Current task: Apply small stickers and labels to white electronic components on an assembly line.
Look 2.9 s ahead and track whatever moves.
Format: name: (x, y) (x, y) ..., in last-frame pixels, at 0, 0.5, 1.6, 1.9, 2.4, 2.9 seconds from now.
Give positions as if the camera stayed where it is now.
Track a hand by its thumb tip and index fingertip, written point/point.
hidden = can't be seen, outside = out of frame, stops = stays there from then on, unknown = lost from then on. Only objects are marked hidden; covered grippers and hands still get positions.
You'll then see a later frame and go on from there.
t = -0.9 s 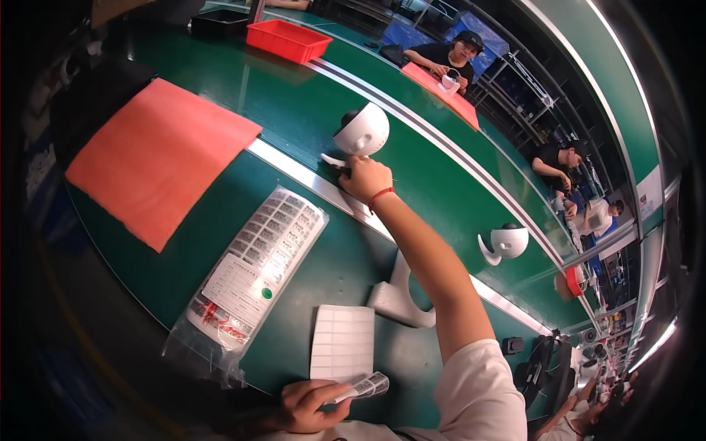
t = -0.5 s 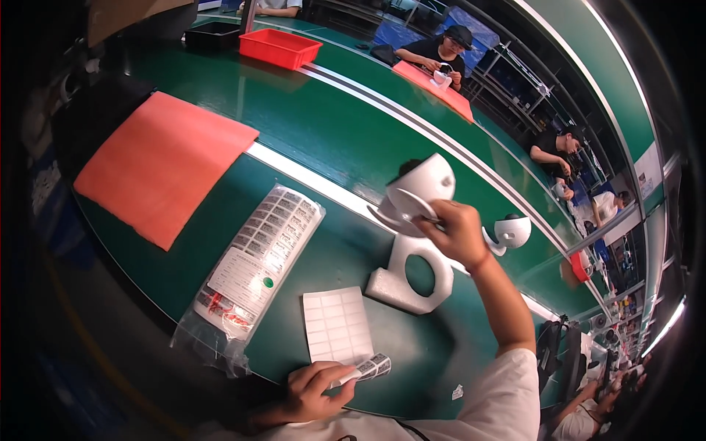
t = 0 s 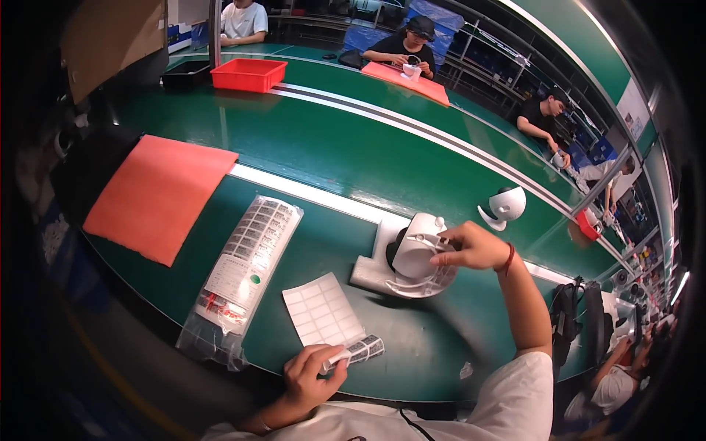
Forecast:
white dome camera housing: (420, 254) (429, 249) (436, 253) (443, 258) stops
partly peeled label sheet: (340, 334) (353, 318) (377, 313) (400, 328) (403, 332) (403, 321)
black tweezers: hidden hidden hidden (451, 345) (450, 343) (528, 295)
left hand: (344, 361)/(339, 349) (362, 318)/(359, 279) (370, 309)/(369, 278) (387, 319)/(393, 307) (408, 334)/(405, 326) (390, 318)/(389, 310)
right hand: (433, 263)/(439, 256) (443, 253)/(449, 245) (450, 266)/(463, 251) (418, 336)/(427, 318) (424, 334)/(432, 329) (550, 275)/(504, 282)

